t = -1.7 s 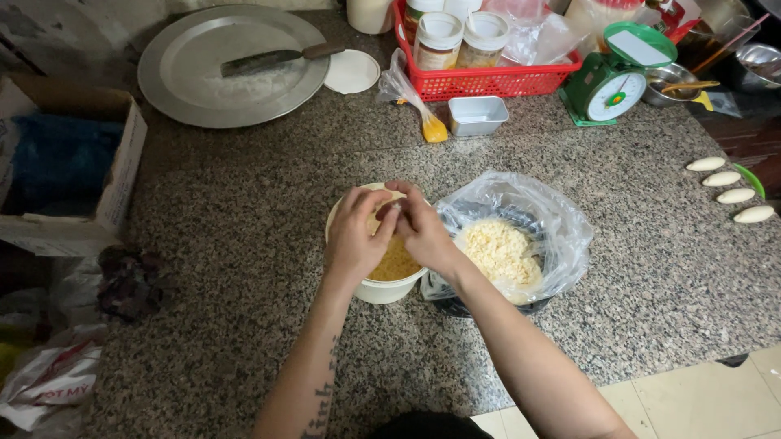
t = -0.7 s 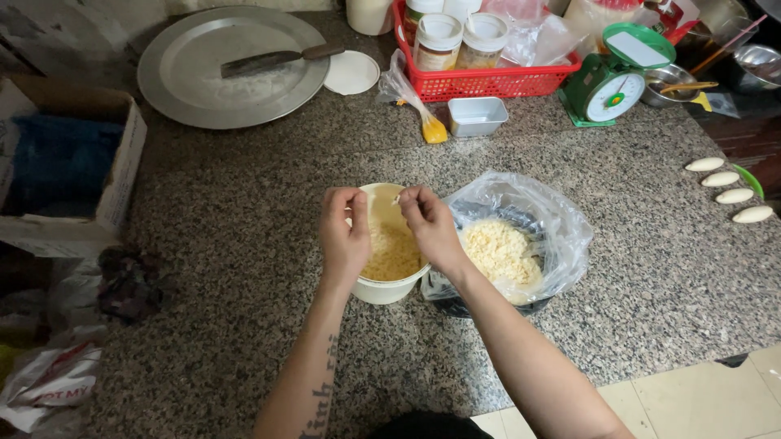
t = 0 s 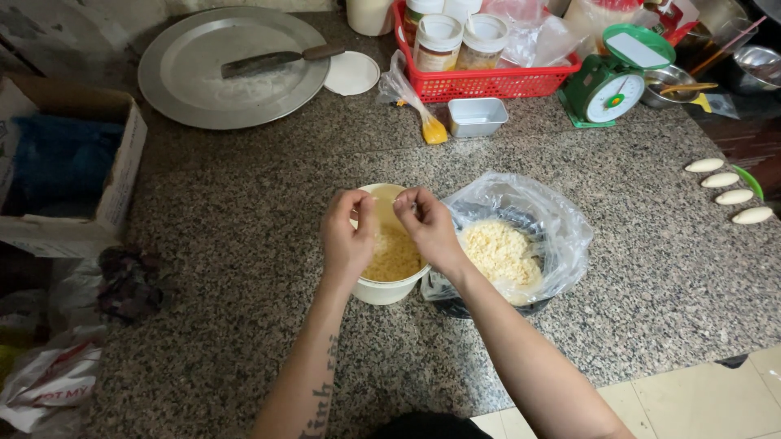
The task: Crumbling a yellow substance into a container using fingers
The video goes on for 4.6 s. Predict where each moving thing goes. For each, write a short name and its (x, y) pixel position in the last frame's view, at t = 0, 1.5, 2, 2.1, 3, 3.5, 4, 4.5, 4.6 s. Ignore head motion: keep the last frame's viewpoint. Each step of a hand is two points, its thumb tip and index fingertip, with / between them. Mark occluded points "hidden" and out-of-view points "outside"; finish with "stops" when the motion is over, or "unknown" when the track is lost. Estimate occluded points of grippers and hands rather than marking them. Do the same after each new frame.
left hand: (367, 200)/(369, 202) (385, 207)/(381, 208) (386, 207)/(381, 204) (384, 207)/(382, 208) (366, 199)/(369, 201) (380, 205)/(378, 206) (383, 204)/(380, 206) (387, 205)/(384, 206) (386, 209)/(383, 210)

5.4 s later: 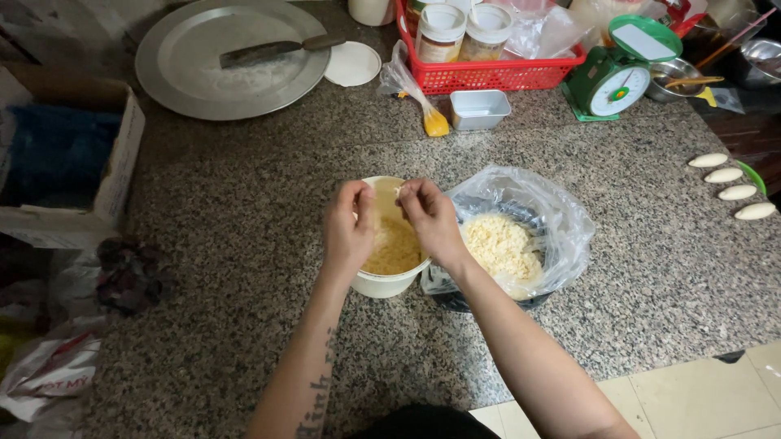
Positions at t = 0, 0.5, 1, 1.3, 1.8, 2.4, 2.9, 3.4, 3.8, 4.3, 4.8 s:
left hand: (370, 192)/(370, 190) (368, 193)/(370, 192) (384, 200)/(382, 200) (379, 196)/(380, 205) (369, 194)/(373, 200) (378, 195)/(377, 203) (379, 196)/(377, 197) (380, 195)/(378, 196) (385, 198)/(382, 200) (382, 195)/(381, 198) (376, 197)/(375, 198)
right hand: (404, 192)/(398, 195) (411, 189)/(403, 195) (391, 199)/(391, 205) (400, 194)/(395, 204) (402, 192)/(397, 199) (397, 195)/(394, 203) (393, 201)/(390, 203) (393, 204)/(391, 205) (393, 202)/(390, 200) (392, 201)/(389, 203) (402, 200)/(398, 208)

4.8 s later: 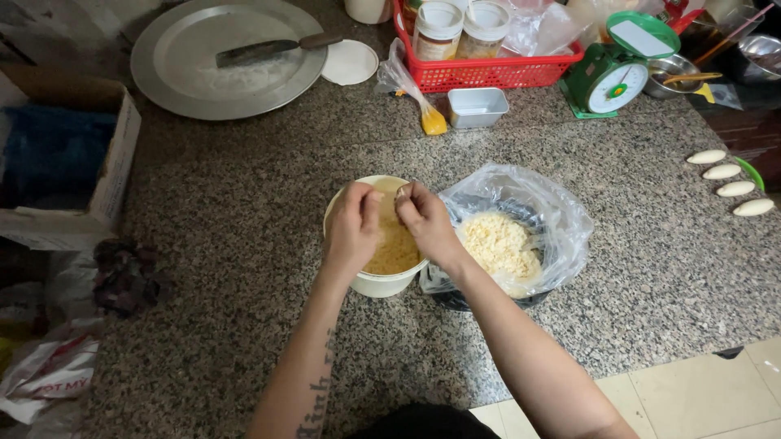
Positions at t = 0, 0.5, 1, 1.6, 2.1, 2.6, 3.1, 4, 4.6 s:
left hand: (374, 196)/(373, 196) (376, 195)/(374, 193) (386, 201)/(383, 202) (367, 193)/(368, 192) (375, 195)/(373, 203) (389, 206)/(386, 203) (381, 197)/(380, 193) (390, 202)/(386, 197) (390, 201)/(381, 193)
right hand: (400, 199)/(397, 206) (386, 204)/(387, 205) (390, 199)/(389, 204) (396, 198)/(394, 203) (412, 193)/(399, 178) (394, 198)/(388, 172) (396, 196)/(392, 182) (397, 196)/(397, 181) (398, 194)/(398, 179)

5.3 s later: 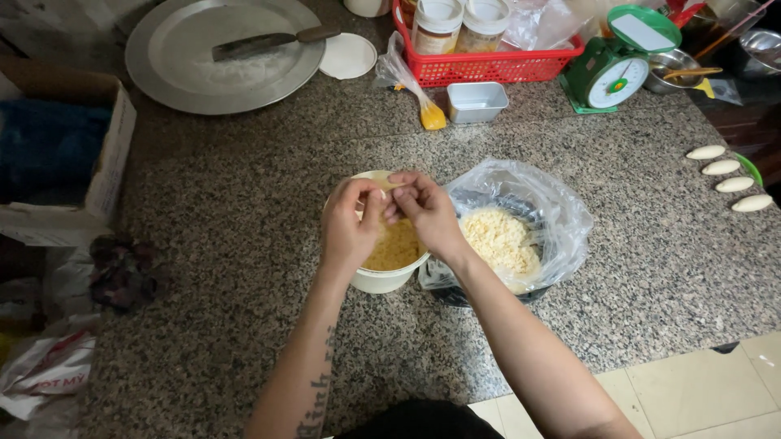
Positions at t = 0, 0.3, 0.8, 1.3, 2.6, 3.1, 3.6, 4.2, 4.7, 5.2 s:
right hand: (397, 191)/(390, 180) (388, 196)/(385, 196) (391, 193)/(389, 198) (400, 185)/(395, 191) (398, 187)/(393, 195) (398, 188)/(392, 195) (398, 200)/(379, 183) (437, 179)/(429, 167) (475, 259)/(478, 247) (494, 232)/(489, 229)

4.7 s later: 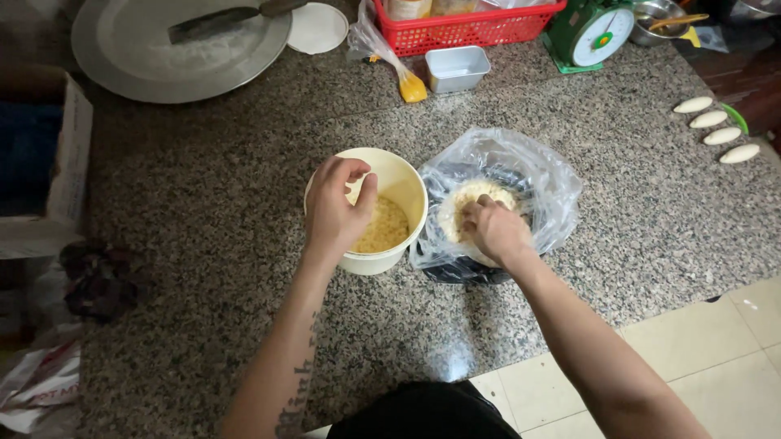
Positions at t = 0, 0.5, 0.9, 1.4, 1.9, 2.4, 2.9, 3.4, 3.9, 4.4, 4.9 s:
clump of pale yellow shredded cheese: (471, 219) (480, 208) (479, 153) (385, 173) (383, 171) (388, 171) (373, 171) stops
left hand: (373, 179)/(365, 173) (373, 177)/(366, 175) (372, 172)/(367, 164) (371, 173)/(372, 168) (371, 173)/(364, 166) (342, 163)/(347, 161) (359, 168)/(360, 165) stops
right hand: (466, 234)/(468, 221) (484, 205)/(478, 202) (488, 152)/(470, 140) (377, 183)/(372, 158) (383, 174)/(373, 153) (391, 173)/(376, 162) (373, 173)/(366, 176) (370, 176)/(369, 176) (378, 170)/(376, 169) (380, 170)/(378, 169) (371, 176)/(368, 174)

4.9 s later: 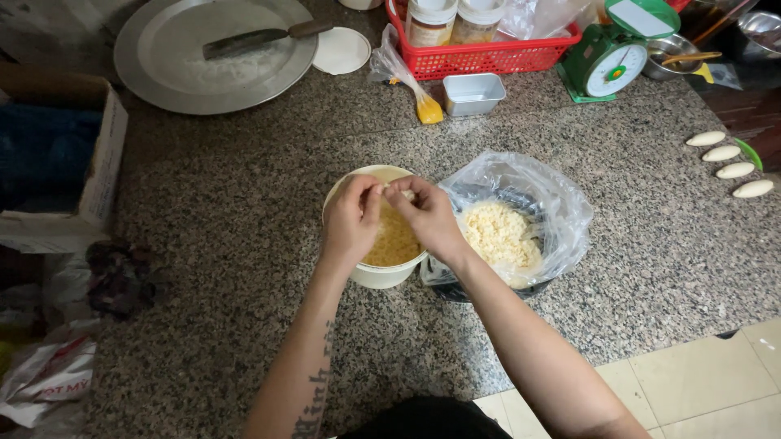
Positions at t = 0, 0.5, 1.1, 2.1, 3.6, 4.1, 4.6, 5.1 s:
right hand: (386, 192)/(383, 190) (403, 181)/(396, 183) (397, 198)/(390, 164) (388, 191)/(386, 189) (393, 188)/(388, 191) (387, 190)/(384, 193) (391, 190)/(387, 193) (399, 187)/(392, 187)

